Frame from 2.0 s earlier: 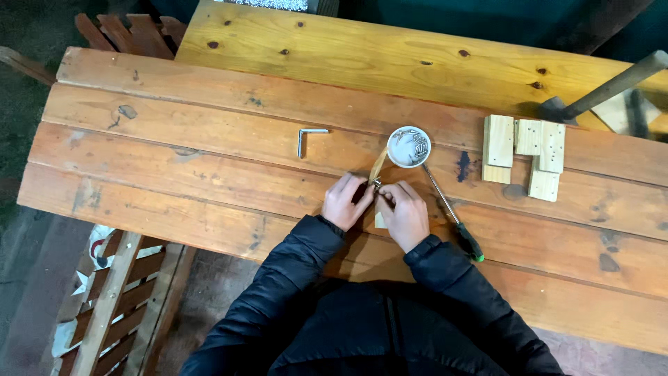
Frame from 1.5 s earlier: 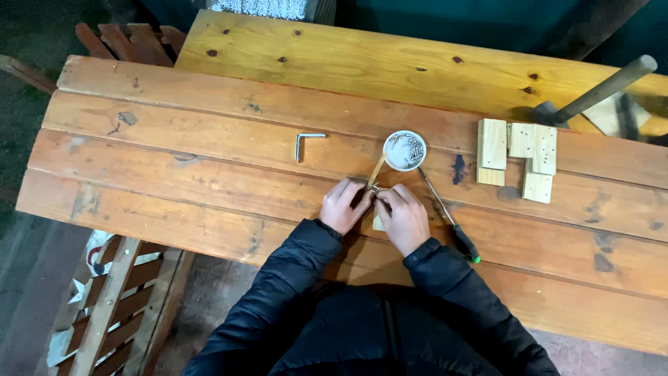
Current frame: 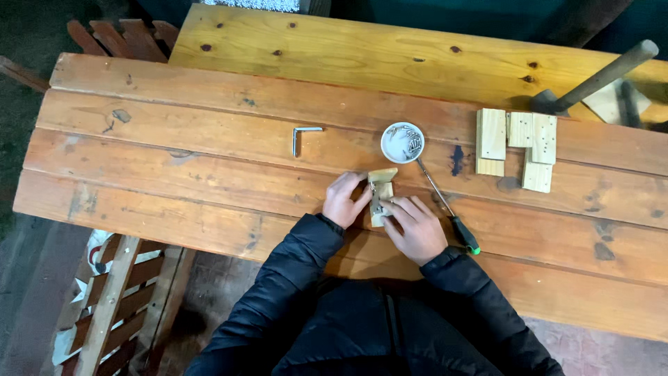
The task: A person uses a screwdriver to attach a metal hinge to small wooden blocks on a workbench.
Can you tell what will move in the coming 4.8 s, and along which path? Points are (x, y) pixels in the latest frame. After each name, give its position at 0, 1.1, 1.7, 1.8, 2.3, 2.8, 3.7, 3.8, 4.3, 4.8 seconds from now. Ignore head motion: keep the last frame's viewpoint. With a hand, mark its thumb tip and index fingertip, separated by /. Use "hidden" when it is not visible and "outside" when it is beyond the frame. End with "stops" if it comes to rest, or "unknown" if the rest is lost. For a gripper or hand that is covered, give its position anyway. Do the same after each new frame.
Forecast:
small metal screw: hidden hidden hidden hidden (376, 209) (375, 193) stops
left hand: (373, 185)/(371, 177) (367, 211)/(376, 198) (372, 222)/(376, 198) (370, 220)/(375, 200) (371, 206)/(369, 202) (372, 209)/(367, 193) (372, 208)/(367, 193) (371, 202)/(369, 194) (370, 196)/(367, 194) (371, 196)/(370, 193)
right hand: (383, 216)/(381, 205) (376, 226)/(376, 214) (382, 226)/(380, 212) (385, 224)/(381, 213) (389, 209)/(390, 199) (379, 198)/(378, 193) (375, 195)/(377, 190) (374, 196)/(378, 192) (379, 208)/(377, 197) (448, 243)/(461, 214)

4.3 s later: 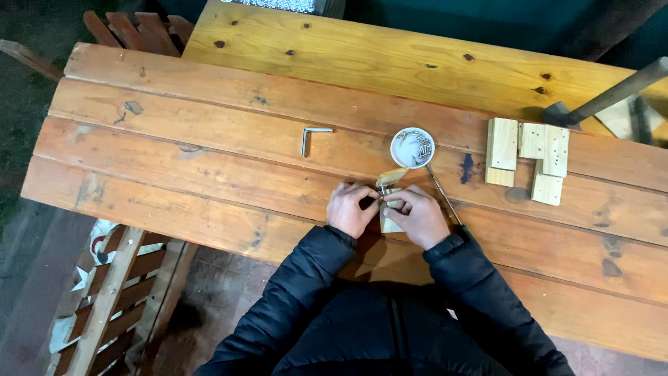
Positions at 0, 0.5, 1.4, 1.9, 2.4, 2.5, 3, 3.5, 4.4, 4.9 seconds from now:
screwdriver with black and green handle: (458, 220) (461, 227) (433, 190) (419, 194) (417, 183) (418, 180) (413, 185) (402, 189) (395, 187) (391, 187)
right hand: (387, 212)/(387, 200) (456, 251)/(470, 222) (450, 193)/(462, 170) (433, 201)/(424, 180) (414, 190)/(432, 174) (417, 188)/(433, 171) (406, 188)/(424, 179) (402, 199)/(412, 190) (398, 198)/(390, 186) (389, 191)/(389, 183)

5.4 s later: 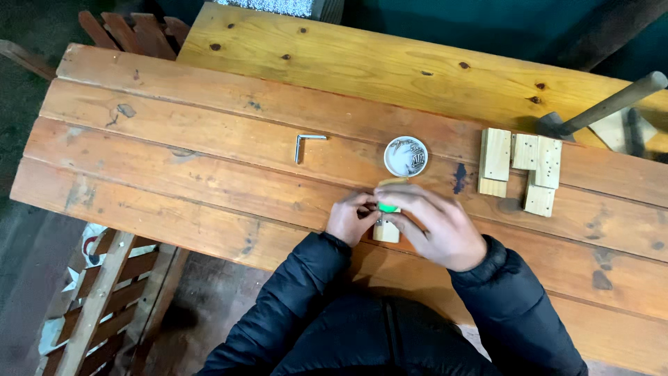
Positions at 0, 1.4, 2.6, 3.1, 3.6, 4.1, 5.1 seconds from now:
screwdriver with black and green handle: (384, 207) (408, 194) (564, 236) (525, 234) (545, 222) stops
small tan wooden block: (390, 184) (391, 186) (389, 191) (385, 182) (376, 178) (377, 172) (378, 169)
pale wooden block with drilled holes: (387, 227) (392, 228) (391, 226) (377, 215) (383, 213) (383, 207) (385, 206)
L-shaped metal hinge bracket: hidden hidden (380, 212) (372, 198) (370, 203) (370, 195) (371, 192)
left hand: (379, 213)/(378, 202) (384, 224)/(377, 217) (381, 229)/(379, 213) (364, 214)/(361, 208) (380, 238)/(371, 221) (377, 231)/(372, 217) (378, 226)/(374, 206)
right hand: (383, 212)/(372, 195) (400, 210)/(386, 197) (531, 228)/(563, 227) (491, 239)/(500, 238) (426, 166)/(428, 164) (420, 166)/(418, 165) (380, 201)/(381, 203)

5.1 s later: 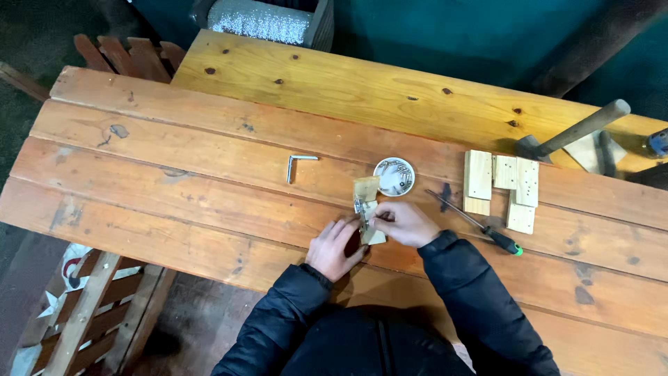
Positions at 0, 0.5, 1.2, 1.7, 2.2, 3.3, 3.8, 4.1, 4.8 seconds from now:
screwdriver with black and green handle: (487, 231) (487, 231) (487, 231) (476, 223) (487, 243) (410, 241) (363, 237) (350, 232) (329, 233)
left hand: (368, 245)/(363, 225) (367, 245)/(362, 224) (359, 227)/(358, 225) stops
right hand: (369, 220)/(370, 222) (367, 224)/(369, 227) (365, 225)/(366, 224) (461, 224)/(470, 219) (490, 253)/(491, 243) (434, 212)/(441, 179) (407, 213)/(408, 195) (403, 212)/(401, 192) (370, 225)/(358, 209)

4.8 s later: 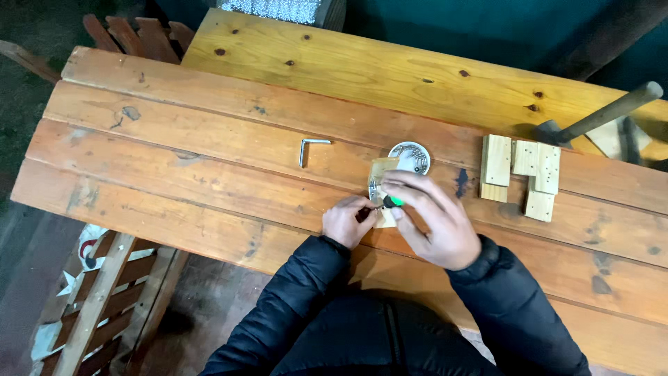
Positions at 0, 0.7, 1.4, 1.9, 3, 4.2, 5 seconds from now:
screwdriver with black and green handle: (389, 202) (390, 200) (399, 197) (398, 206) (400, 188) (397, 200) (403, 197)
left hand: (377, 210)/(375, 207) (379, 211)/(376, 209) (377, 211)/(377, 205) (376, 213)/(375, 207) (376, 212)/(377, 206) (382, 226)/(377, 207) (380, 225)/(375, 205)
right hand: (393, 207)/(381, 190) (398, 205)/(381, 189) (396, 202)/(404, 186) (394, 210)/(405, 203) (402, 191)/(391, 179) (394, 210)/(389, 193) (405, 200)/(413, 180)

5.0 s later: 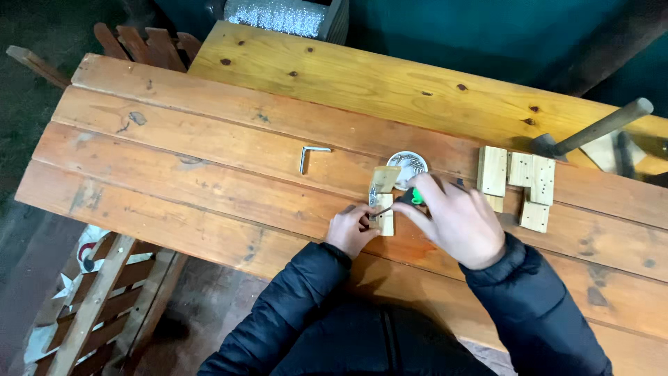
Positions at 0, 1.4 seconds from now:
screwdriver with black and green handle: (402, 202) (381, 206)
right hand: (403, 206)/(411, 186) (400, 209)/(405, 222)

